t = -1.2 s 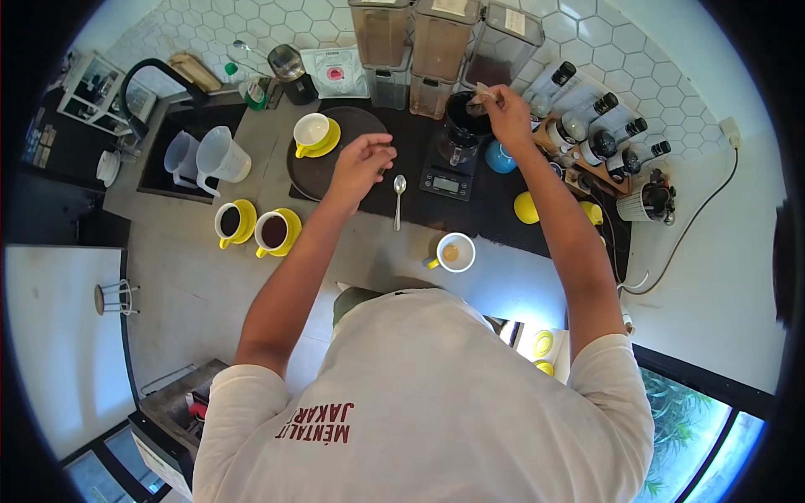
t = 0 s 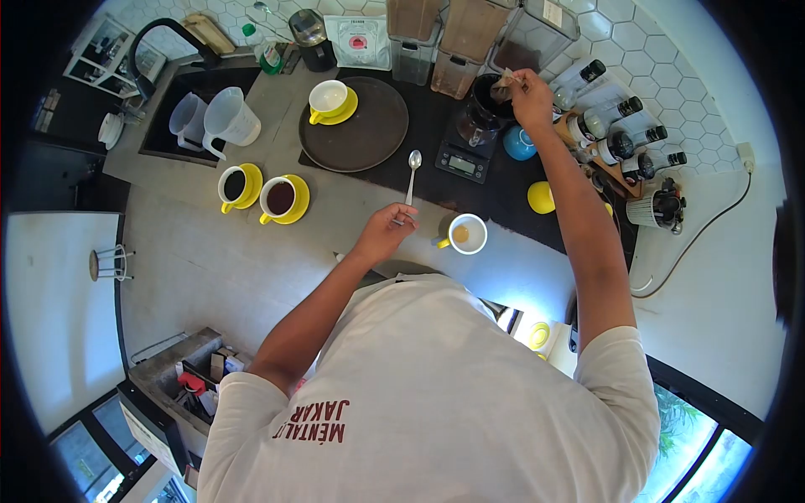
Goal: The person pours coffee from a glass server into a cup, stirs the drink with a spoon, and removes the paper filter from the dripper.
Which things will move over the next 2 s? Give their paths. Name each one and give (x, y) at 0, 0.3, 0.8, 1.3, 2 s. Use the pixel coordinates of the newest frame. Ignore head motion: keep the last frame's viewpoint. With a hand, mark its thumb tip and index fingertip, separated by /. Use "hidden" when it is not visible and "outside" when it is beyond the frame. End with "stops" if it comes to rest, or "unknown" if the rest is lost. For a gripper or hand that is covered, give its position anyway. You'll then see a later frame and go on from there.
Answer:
used brown paper coffee filter: (502, 87) (501, 88) (500, 94) (520, 93) (405, 83)
left hand: (412, 227)/(415, 213) (408, 238)/(411, 224) (402, 242)/(406, 231) (383, 258)/(385, 243) (354, 263)/(353, 246)
right hand: (511, 80)/(513, 77) (508, 80)/(511, 77) (509, 86)/(512, 83) (531, 87)/(533, 84) (417, 78)/(422, 74)

